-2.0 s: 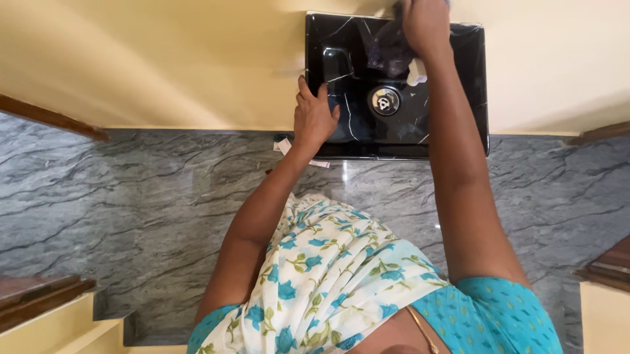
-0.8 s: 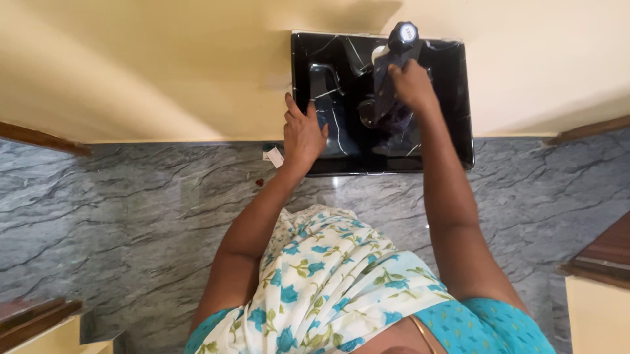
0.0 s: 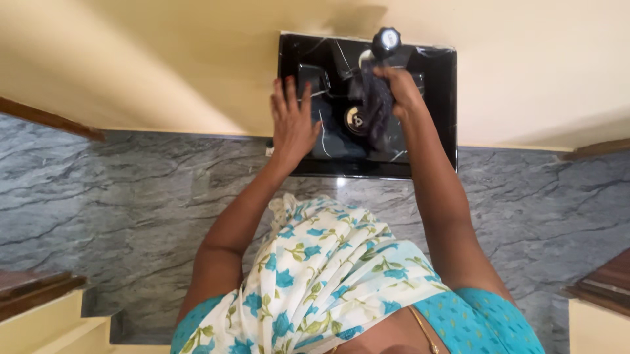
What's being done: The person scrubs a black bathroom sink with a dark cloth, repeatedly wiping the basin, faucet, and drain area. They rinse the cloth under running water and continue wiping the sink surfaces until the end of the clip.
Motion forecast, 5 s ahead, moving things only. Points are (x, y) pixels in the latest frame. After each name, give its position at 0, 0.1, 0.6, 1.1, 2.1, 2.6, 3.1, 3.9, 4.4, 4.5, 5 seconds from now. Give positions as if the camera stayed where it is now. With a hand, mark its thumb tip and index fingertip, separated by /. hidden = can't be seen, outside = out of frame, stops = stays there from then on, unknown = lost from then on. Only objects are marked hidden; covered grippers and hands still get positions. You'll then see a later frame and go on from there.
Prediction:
dark dotted cloth: (373, 102) (369, 102) (366, 100) (366, 97) (378, 106) (408, 75) (357, 92) (358, 107) (407, 5) (396, 2) (340, 58)
left hand: (323, 122)/(308, 85) (342, 116)/(326, 83) (346, 52)/(365, 66) (346, 52)/(366, 67) (369, 81)/(361, 80) (389, 105)/(391, 85) (358, 91)/(367, 69) (345, 89)/(355, 84) outside (354, 26)/(349, 20) (335, 49)/(331, 42)
right hand: (378, 69)/(371, 73) (373, 61)/(366, 66) (369, 70)/(361, 74) (375, 72)/(365, 76) (387, 76)/(378, 83) (435, 46)/(440, 48) (426, 79)/(372, 105) (410, 88)/(380, 88) outside (431, 34)/(443, 16) (346, 50)/(348, 41)

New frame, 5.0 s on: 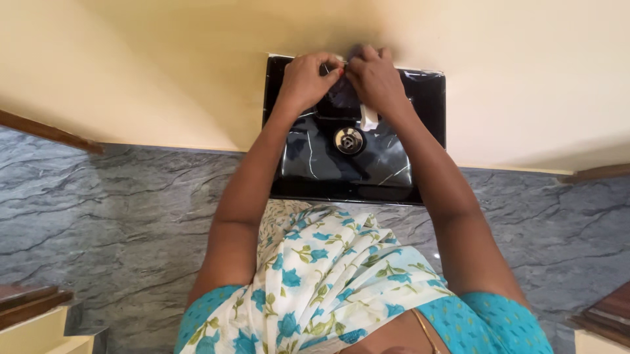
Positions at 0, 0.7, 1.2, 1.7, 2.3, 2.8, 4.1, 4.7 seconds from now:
dark dotted cloth: (345, 83) (369, 69) (360, 79) (410, 72) (374, 114) (369, 114) (372, 110) (415, 49)
left hand: (340, 74)/(337, 68) (351, 62)/(353, 60) (353, 72)/(355, 68) (353, 54)/(366, 50) (356, 59)/(373, 57) (350, 60)/(361, 59) (355, 65)/(360, 65) (349, 68)/(352, 66)
right hand: (350, 75)/(353, 68) (377, 54)/(371, 54) (356, 76)/(364, 71) (422, 66)/(409, 58) (373, 100)/(390, 91) (377, 88)/(368, 93) (362, 117)/(373, 105) (402, 65)/(414, 51)

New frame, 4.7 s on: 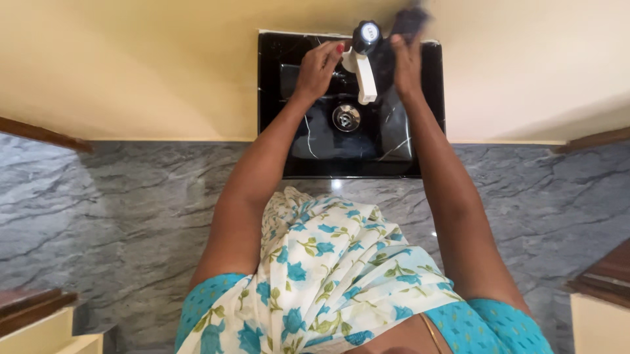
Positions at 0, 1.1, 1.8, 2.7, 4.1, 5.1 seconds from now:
dark dotted cloth: (409, 24) (396, 65) (357, 46) (408, 61) (421, 55) (414, 55)
left hand: (341, 49)/(344, 46) (333, 36)/(330, 29) (341, 27)/(336, 30) (337, 25)/(340, 26) (360, 63)/(344, 32) (360, 64)/(352, 33)
right hand: (397, 42)/(409, 26) (391, 94)/(372, 71) (382, 41)/(367, 39) (377, 106)/(388, 70) (387, 65)/(379, 48) (417, 59)/(422, 46)

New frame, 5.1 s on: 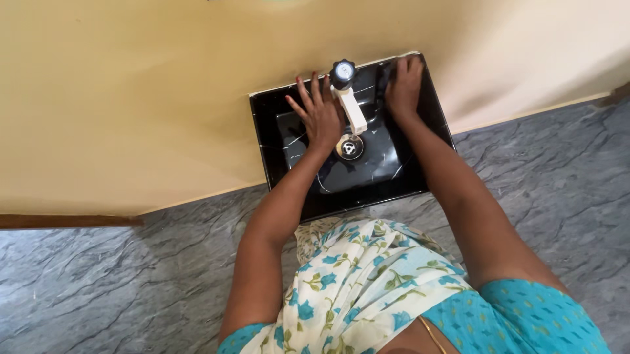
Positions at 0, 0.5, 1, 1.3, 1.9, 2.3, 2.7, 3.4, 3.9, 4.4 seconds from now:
dark dotted cloth: (390, 77) (393, 73) (386, 103) (396, 85) (394, 81) (398, 154) (384, 152) (363, 181) (332, 203) (289, 151)
left hand: (339, 101)/(323, 77) (345, 107)/(331, 79) (347, 107)/(334, 80) (348, 111)/(334, 82) (349, 113)/(334, 84) (347, 115)/(332, 84) (350, 121)/(338, 86) unknown
right hand: (395, 79)/(395, 66) (401, 62)/(401, 52) (395, 112)/(389, 102) (405, 90)/(399, 85) (405, 87)/(405, 88) (408, 171)/(400, 144) (376, 134)/(385, 112) (377, 193)/(381, 192) (323, 206)/(319, 204) (301, 141)/(291, 131)

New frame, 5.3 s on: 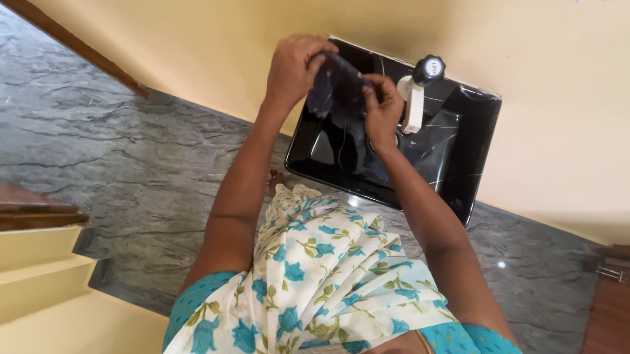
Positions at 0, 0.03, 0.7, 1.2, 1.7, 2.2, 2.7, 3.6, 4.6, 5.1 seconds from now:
dark dotted cloth: (337, 90) (337, 86) (318, 105) (337, 65) (351, 55) (348, 73) (343, 84) (343, 48) (341, 57) (318, 107)
left hand: (326, 54)/(331, 47) (322, 51)/(328, 46) (307, 116)/(299, 107) (327, 50)/(316, 41) (358, 99)/(362, 58) (360, 115)/(359, 83) (312, 100)/(301, 73) (313, 103)/(311, 84) (278, 104)/(279, 89) (283, 99)/(282, 83)
right hand: (363, 87)/(362, 80) (366, 88)/(364, 79) (317, 160)/(318, 123) (337, 129)/(344, 95) (352, 114)/(356, 90) (355, 102)/(357, 82) (323, 112)/(334, 86) (342, 65)/(342, 53) (318, 81)/(310, 69) (311, 120)/(321, 82)

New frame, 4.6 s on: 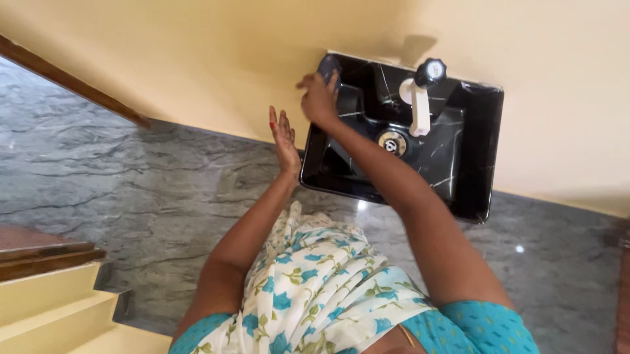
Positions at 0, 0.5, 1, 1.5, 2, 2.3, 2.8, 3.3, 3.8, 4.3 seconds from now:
dark dotted cloth: (329, 71) (310, 123) (322, 107) (323, 128) (330, 77) (332, 65) (355, 92) (376, 94) (382, 113) (430, 119)
left hand: (270, 126)/(270, 110) (274, 121)/(273, 104) (299, 115)/(281, 104) (300, 118)/(295, 100) (333, 99)/(328, 75) (332, 92)/(329, 60) (350, 128)/(354, 99) (368, 115)/(363, 83) (381, 120)/(382, 77) (388, 120)/(396, 77)
right hand: (308, 97)/(299, 86) (306, 137)/(311, 98) (335, 82)/(346, 64) (334, 155)/(344, 156) (324, 87)/(324, 67) (336, 87)/(335, 63) (351, 109)/(357, 91) (374, 109)/(391, 84) (393, 133)/(401, 103) (428, 98)/(426, 87)

